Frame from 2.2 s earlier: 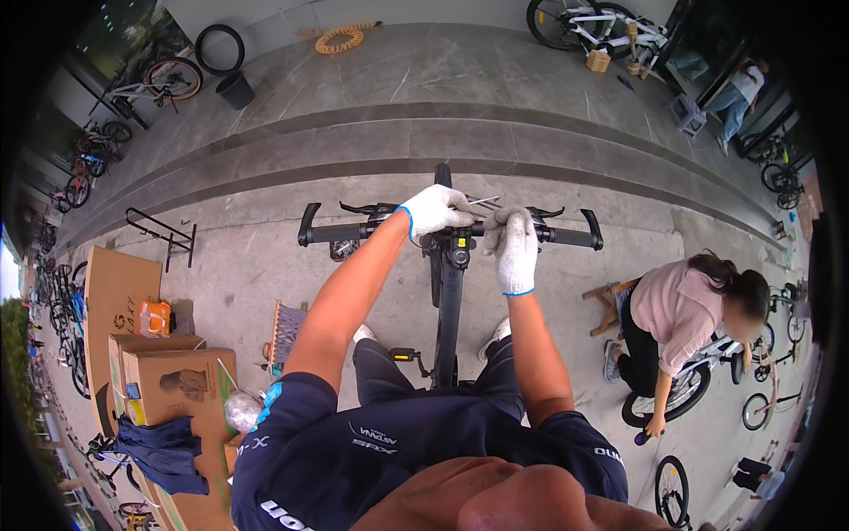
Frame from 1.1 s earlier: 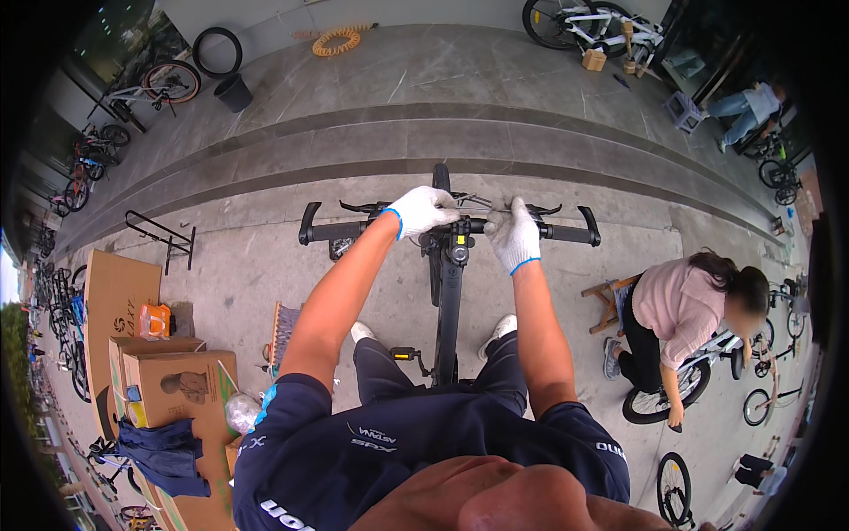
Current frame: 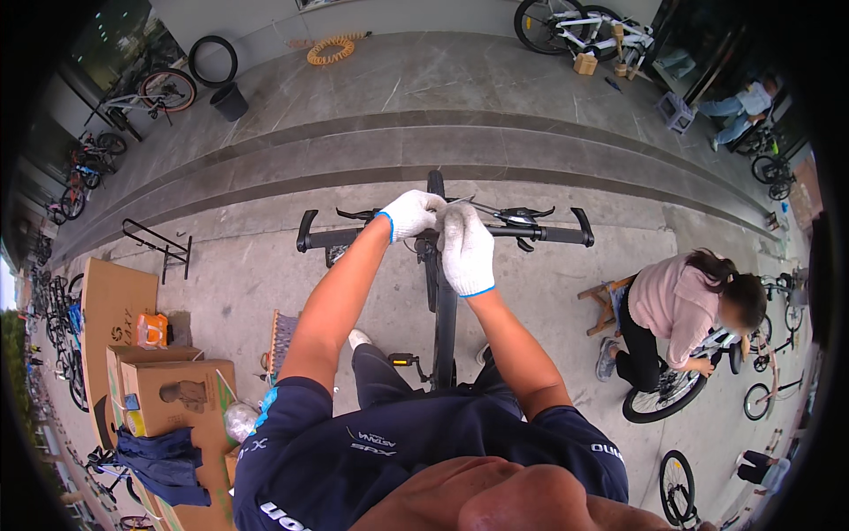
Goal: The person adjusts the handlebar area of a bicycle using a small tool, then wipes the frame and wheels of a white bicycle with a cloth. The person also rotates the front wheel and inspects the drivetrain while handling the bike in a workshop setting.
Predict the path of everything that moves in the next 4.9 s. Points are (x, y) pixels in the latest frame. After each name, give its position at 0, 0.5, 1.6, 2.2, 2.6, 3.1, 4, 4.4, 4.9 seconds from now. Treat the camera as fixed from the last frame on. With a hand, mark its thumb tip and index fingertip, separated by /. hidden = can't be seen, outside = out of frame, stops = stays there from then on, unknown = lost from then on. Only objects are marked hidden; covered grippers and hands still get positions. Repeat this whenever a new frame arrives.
black bicycle: (446, 299) (447, 287) (447, 288) (448, 288) (445, 327) (447, 291) (447, 299) (448, 340) (446, 308)
silver hex key: (475, 215) (478, 211) (458, 216) (475, 208) (470, 211) (463, 216) stops
right hand: (449, 215)/(447, 214) (519, 204)/(504, 203) (485, 212)/(472, 217) (515, 205)/(500, 202) (409, 227)/(419, 226) (498, 209)/(480, 215) (498, 208)/(480, 217) (387, 226)/(395, 221) (466, 210)/(458, 215)

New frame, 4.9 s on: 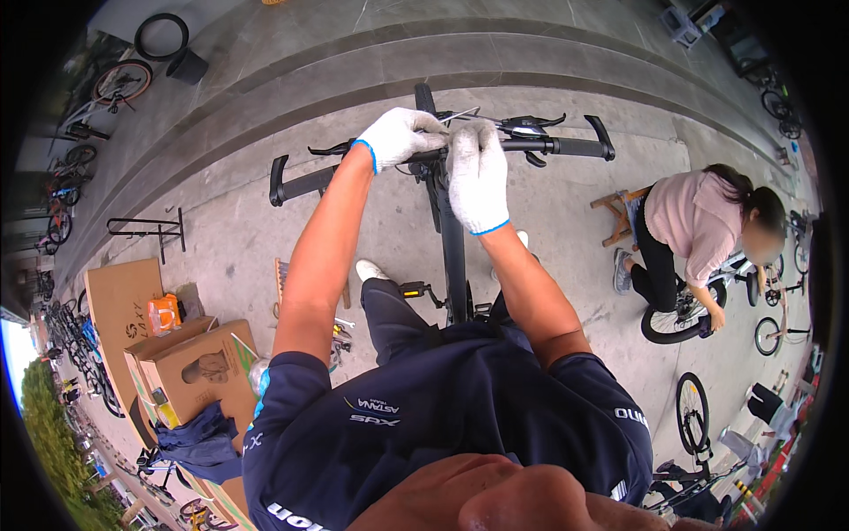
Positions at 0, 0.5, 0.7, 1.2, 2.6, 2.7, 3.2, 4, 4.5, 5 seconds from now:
black bicycle: (452, 236) (452, 225) (452, 236) (453, 225) (452, 225) (452, 223) (452, 224) (453, 218) (458, 234) (457, 267)
silver hex key: (460, 133) (460, 133) (464, 131) (472, 126) (475, 131) (475, 132) (475, 128) (476, 123) hidden hidden
left hand: (441, 144)/(444, 138) (442, 140)/(445, 136) (441, 142)/(444, 137) (450, 135)/(450, 131) (455, 140)/(459, 137) (459, 141)/(460, 137) (446, 132)/(452, 133) (449, 137)/(451, 131) (440, 131)/(443, 135) (432, 129)/(438, 132)
right hand: (461, 125)/(452, 131) (506, 123)/(481, 132) (454, 127)/(448, 132) (523, 108)/(499, 112) (464, 137)/(462, 137) (514, 123)/(493, 133) (453, 135)/(449, 130) (515, 113)/(498, 114) (482, 120)/(467, 126) (396, 144)/(407, 141)

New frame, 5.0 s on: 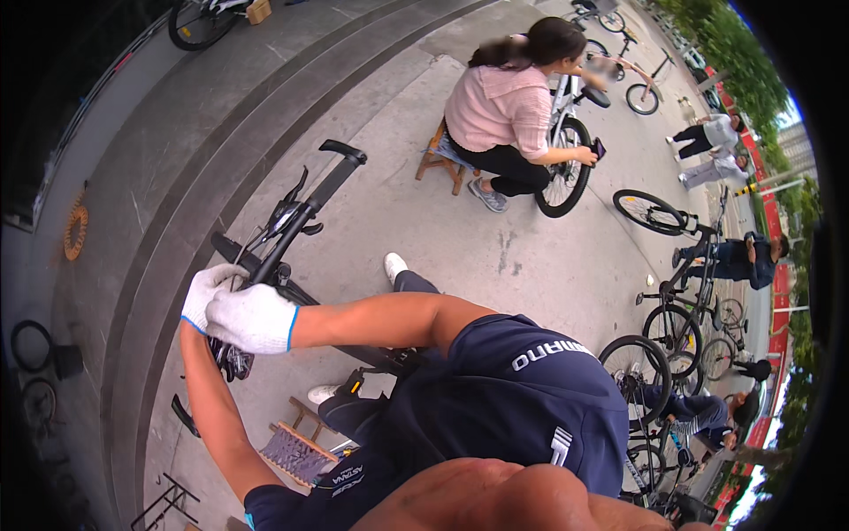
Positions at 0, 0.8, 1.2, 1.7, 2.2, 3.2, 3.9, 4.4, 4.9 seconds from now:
black bicycle: (352, 352) (327, 342) (310, 327) (315, 332) (338, 348) (317, 331) (324, 337) (316, 332) (345, 354)
right hand: (219, 330)/(224, 318) (224, 324)/(222, 318) (243, 265)/(247, 277) (255, 255)/(255, 270) (224, 322)/(225, 311) (238, 273)/(240, 278) (236, 276)/(239, 279) (245, 257)/(246, 268) (217, 322)/(217, 312)

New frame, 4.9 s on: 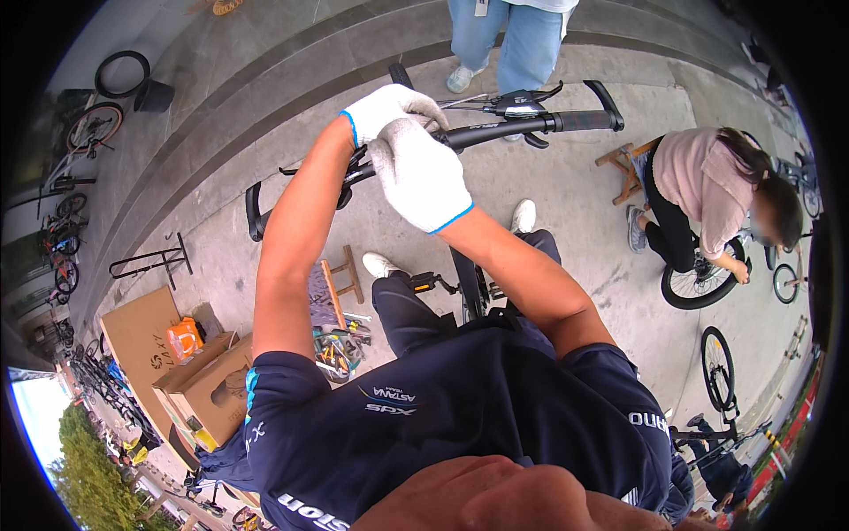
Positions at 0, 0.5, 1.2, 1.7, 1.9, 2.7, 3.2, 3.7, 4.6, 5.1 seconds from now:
black bicycle: (464, 265) (453, 223) (455, 224) (458, 238) (455, 221) (465, 258) (463, 257) (452, 219) (453, 230) (452, 218)
silver hex key: hidden (446, 107) hidden hidden hidden hidden hidden (439, 125) (441, 119) (443, 116)
long silver hex key: (463, 100) (440, 97) (431, 101) (433, 98) stops
left hand: (424, 128)/(440, 126) (413, 128)/(418, 121) (413, 129)/(418, 124) (402, 128)/(413, 126) (410, 130)/(411, 128) (406, 127)/(419, 127) (412, 126)/(421, 128) stops
right hand: (379, 145)/(387, 136) (486, 85)/(464, 84) (466, 97)/(445, 108) (398, 136)/(403, 132) (481, 92)/(460, 103) (374, 145)/(384, 134) (390, 135)/(394, 134) (468, 98)/(453, 108) (401, 124)/(404, 127) (491, 89)/(471, 100)

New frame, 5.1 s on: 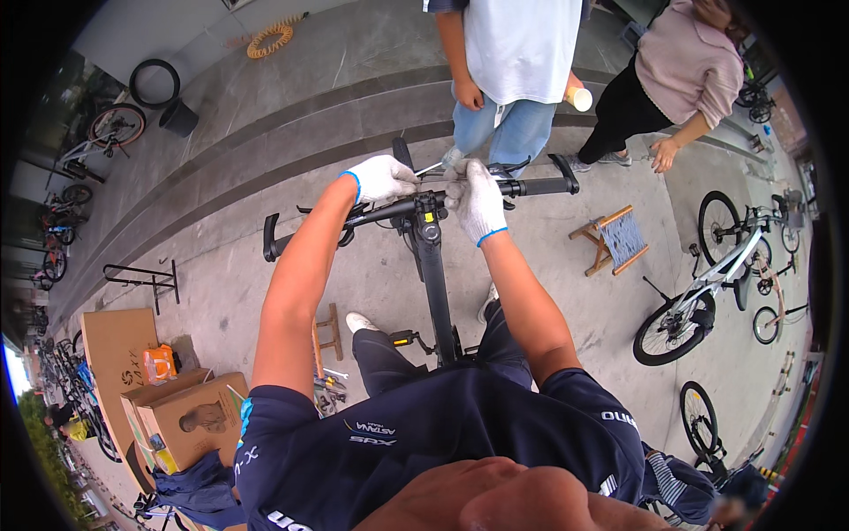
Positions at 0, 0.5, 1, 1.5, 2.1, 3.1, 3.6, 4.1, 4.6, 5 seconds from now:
black bicycle: (432, 269) (433, 270) (432, 272) (434, 289) (434, 270) (437, 287) (437, 272) (436, 296) (427, 286) (426, 281)
silver hex key: (432, 181) (429, 185) hidden hidden (448, 174) hidden hidden hidden (453, 184) (452, 179)
long silver hex key: (430, 169) (431, 169) (430, 170) (435, 170) (445, 167) (443, 167) (438, 167) (444, 167) (447, 163) (440, 154)
left hand: (410, 190)/(414, 187) (412, 191)/(415, 188) (406, 192)/(414, 189) (410, 191)/(417, 188) (427, 187)/(427, 182) (417, 186)/(425, 188) (418, 189)/(421, 188) (418, 192)/(429, 190) (436, 189)/(439, 179) (444, 185)/(444, 176)
right hand: (471, 161)/(455, 169) (454, 170)/(444, 183) (422, 181)/(419, 188) (401, 184)/(403, 190) (485, 154)/(469, 160) (416, 178)/(418, 184) (455, 167)/(444, 177) (384, 193)/(394, 193) (486, 159)/(473, 166) (433, 169)/(434, 168)

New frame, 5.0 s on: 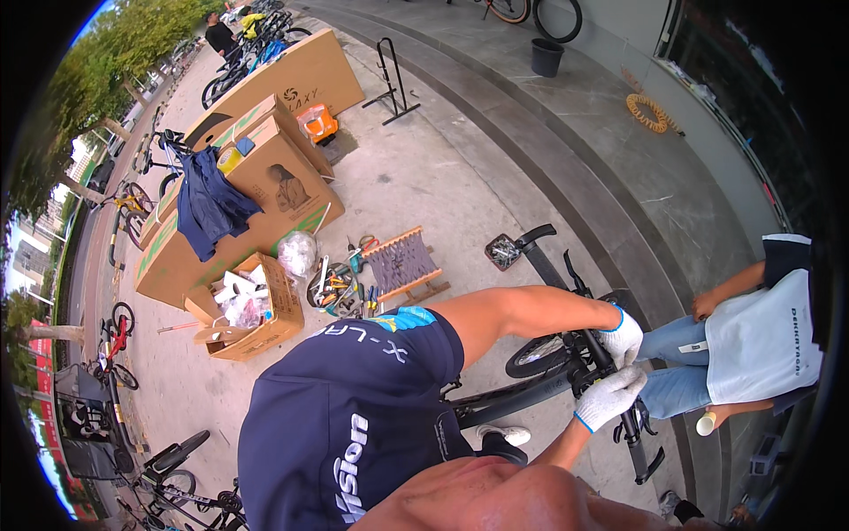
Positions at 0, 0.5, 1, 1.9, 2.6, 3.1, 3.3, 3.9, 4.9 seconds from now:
black bicycle: (531, 390) (542, 389) (528, 366) (529, 410) (523, 378) (650, 417) hidden hidden hidden
long silver hex key: (642, 357) (651, 346) (513, 303) hidden hidden hidden hidden hidden hidden
left hand: (615, 369)/(620, 365) (628, 348)/(632, 349) (485, 319)/(498, 313) (601, 373)/(636, 357) (584, 343)/(615, 321) (607, 479)/(605, 469) outside outside outside
right hand: (635, 365)/(633, 362) (648, 405)/(642, 391) (483, 372)/(484, 372) (466, 515)/(460, 513) outside outside outside outside outside

